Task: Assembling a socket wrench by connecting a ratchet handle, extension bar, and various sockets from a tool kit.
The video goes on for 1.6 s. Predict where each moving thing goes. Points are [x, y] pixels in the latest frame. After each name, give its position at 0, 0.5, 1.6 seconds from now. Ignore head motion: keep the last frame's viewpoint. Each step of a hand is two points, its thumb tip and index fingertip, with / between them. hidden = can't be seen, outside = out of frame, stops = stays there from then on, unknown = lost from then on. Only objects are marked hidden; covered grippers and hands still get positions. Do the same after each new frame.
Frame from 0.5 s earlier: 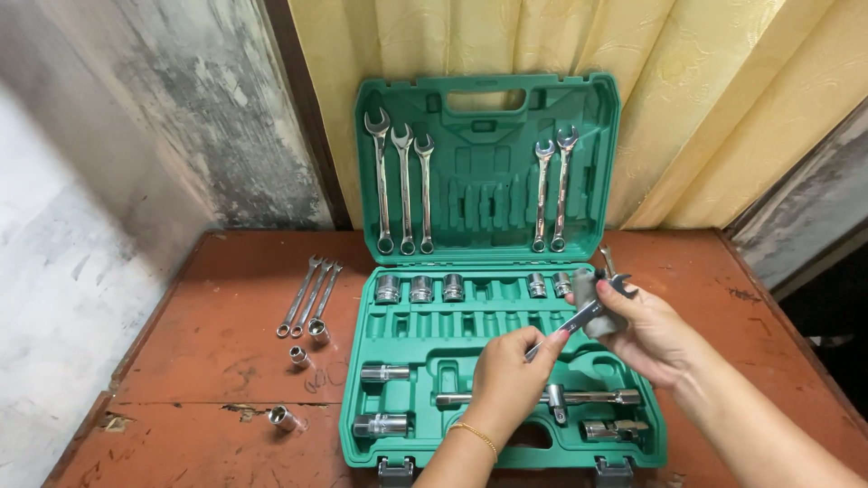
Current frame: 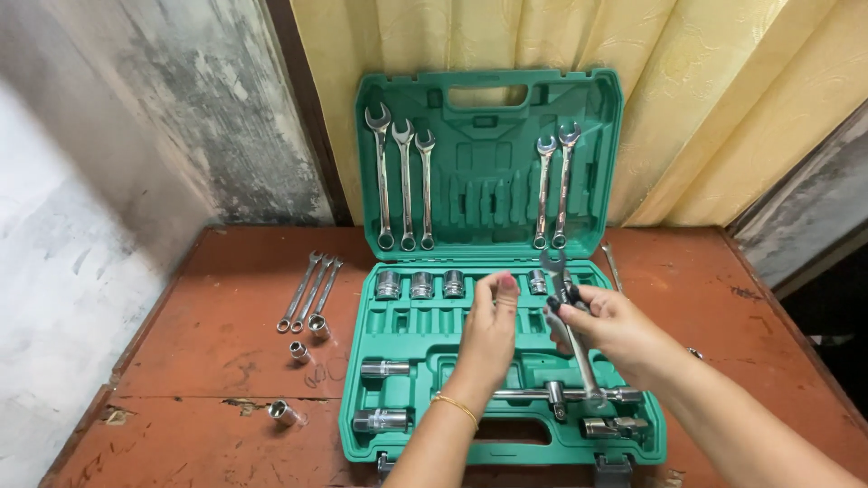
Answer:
chrome combination wrench: [572, 329] [538, 318] [585, 320]
small gray cloth: [559, 327] [571, 349] [623, 273]
left hand: [501, 280]/[511, 287] [508, 293]/[501, 277] [565, 337]/[563, 377]
right hand: [555, 306]/[550, 311] [559, 329]/[567, 355] [596, 268]/[612, 282]

